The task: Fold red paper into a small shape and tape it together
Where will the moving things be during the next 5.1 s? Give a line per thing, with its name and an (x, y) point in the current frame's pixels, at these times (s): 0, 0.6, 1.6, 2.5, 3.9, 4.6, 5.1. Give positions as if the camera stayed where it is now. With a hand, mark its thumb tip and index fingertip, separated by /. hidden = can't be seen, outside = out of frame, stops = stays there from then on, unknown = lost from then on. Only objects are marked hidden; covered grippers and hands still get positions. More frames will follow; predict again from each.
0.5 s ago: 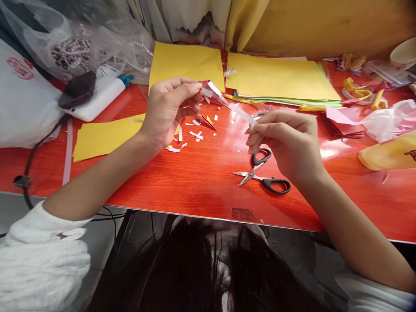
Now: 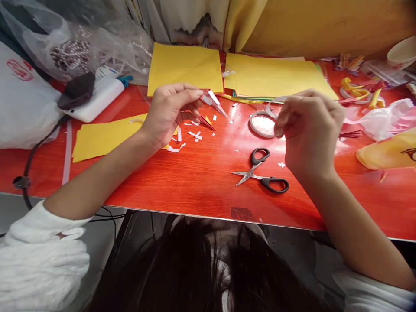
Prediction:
small folded red paper with tape: (216, 102) (228, 142) (231, 130) (234, 129) (233, 131) (232, 132) (226, 131)
left hand: (202, 93)/(203, 96) (225, 131)/(223, 134) (227, 116)/(226, 129) (225, 134)/(230, 133) (227, 136)/(228, 139) (222, 121)/(223, 124) (207, 111)/(206, 113)
right hand: (287, 100)/(290, 118) (228, 136)/(229, 151) (229, 137)/(226, 142) (235, 129)/(226, 142) (235, 131)/(226, 145) (235, 130)/(226, 145) (227, 136)/(223, 147)

